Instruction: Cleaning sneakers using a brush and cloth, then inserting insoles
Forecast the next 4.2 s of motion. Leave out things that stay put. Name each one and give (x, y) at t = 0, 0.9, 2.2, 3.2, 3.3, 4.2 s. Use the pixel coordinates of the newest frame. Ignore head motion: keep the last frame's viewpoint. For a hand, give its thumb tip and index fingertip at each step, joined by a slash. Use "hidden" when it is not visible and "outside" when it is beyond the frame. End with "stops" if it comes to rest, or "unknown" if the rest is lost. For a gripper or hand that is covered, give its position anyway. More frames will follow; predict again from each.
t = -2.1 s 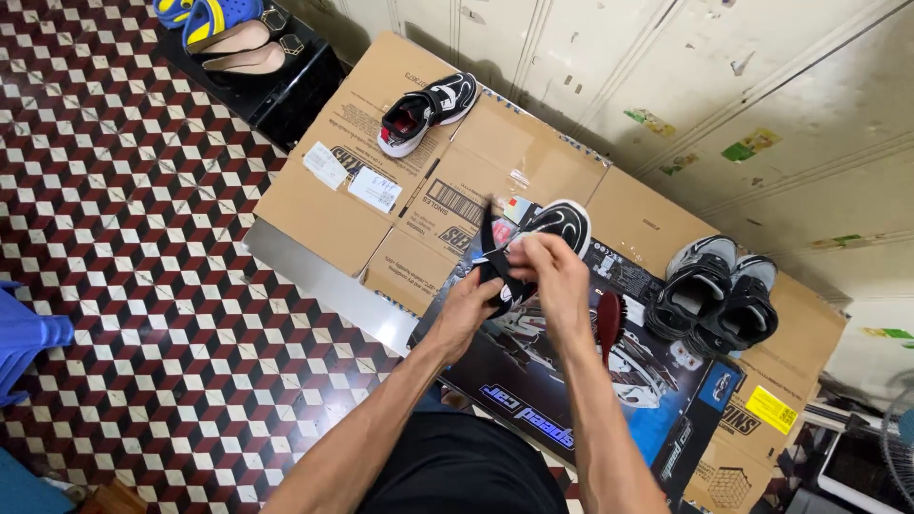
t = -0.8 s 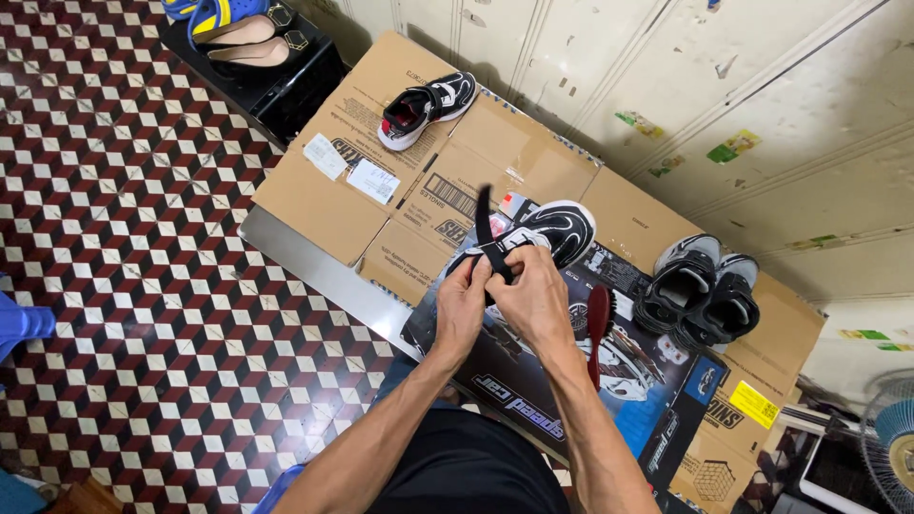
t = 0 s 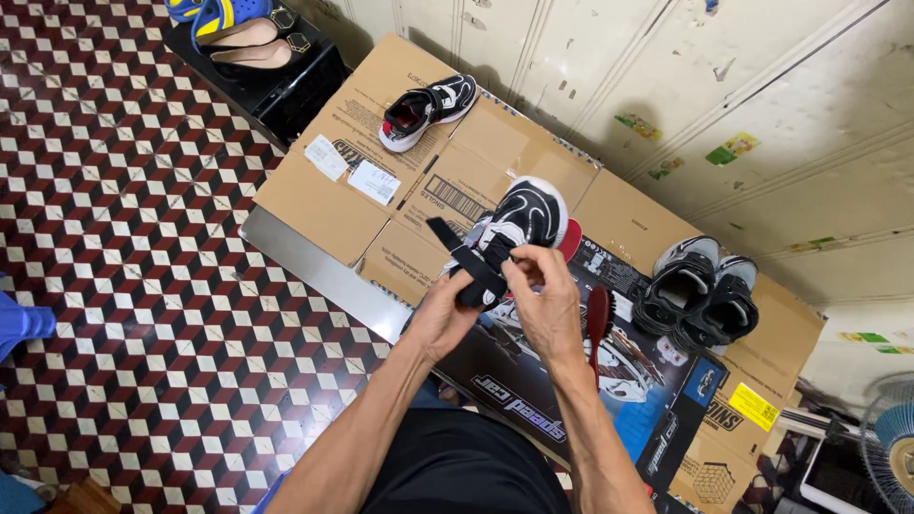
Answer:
black and white child's sneaker with strap: (511, 240) (505, 239) (468, 240) stops
red insole with white underside: (568, 241) (547, 255) (538, 254) (526, 296) (524, 302) (514, 314)
left hand: (469, 268)/(481, 259) (481, 273)/(495, 270) (433, 285)/(442, 289) (509, 274)/(519, 276) (507, 282)/(518, 281) (502, 297)/(512, 295)
right hand: (506, 268)/(516, 253) (510, 291)/(523, 268) (520, 274)/(526, 293) (566, 308)/(510, 311) (559, 314)/(508, 315) (541, 325)/(503, 326)

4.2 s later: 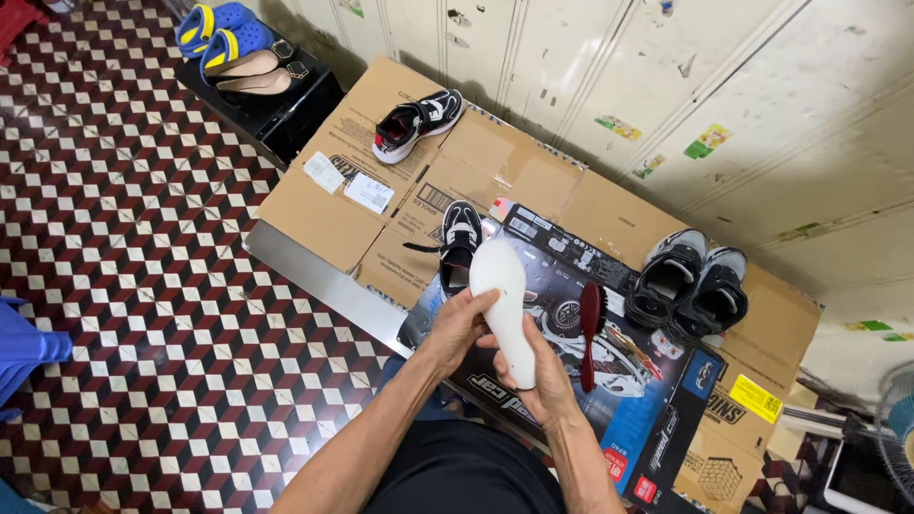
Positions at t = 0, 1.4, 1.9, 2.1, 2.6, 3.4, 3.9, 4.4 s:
black and white child's sneaker with strap: (460, 250) (460, 250) (474, 235) stops
red insole with white underside: (504, 310) (486, 309) (472, 281) (461, 274) (466, 261) (474, 272) (477, 270) (482, 263)
left hand: (492, 294)/(503, 293) (463, 288)/(467, 277) (458, 256)/(460, 245) (460, 253)/(460, 247) stops
right hand: (530, 318)/(494, 322) (487, 328)/(506, 303) (461, 307)/(495, 292) (453, 300)/(482, 288) (469, 275)/(473, 275) (486, 279)/(489, 280) (490, 277)/(488, 284) (475, 289)/(480, 276)

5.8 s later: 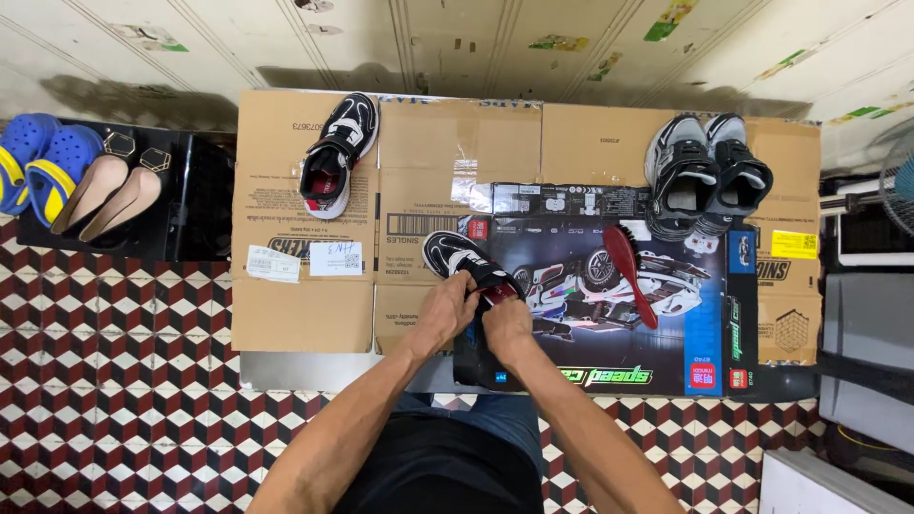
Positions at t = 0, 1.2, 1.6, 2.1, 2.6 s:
left hand: (476, 295)/(470, 286) (477, 294)/(470, 285) (476, 291)/(470, 282) (493, 306)/(495, 297) (514, 311)/(507, 311)
right hand: (498, 328)/(498, 322) (503, 323)/(499, 310) (507, 325)/(505, 323) (503, 327)/(502, 315) (520, 313)/(522, 306)

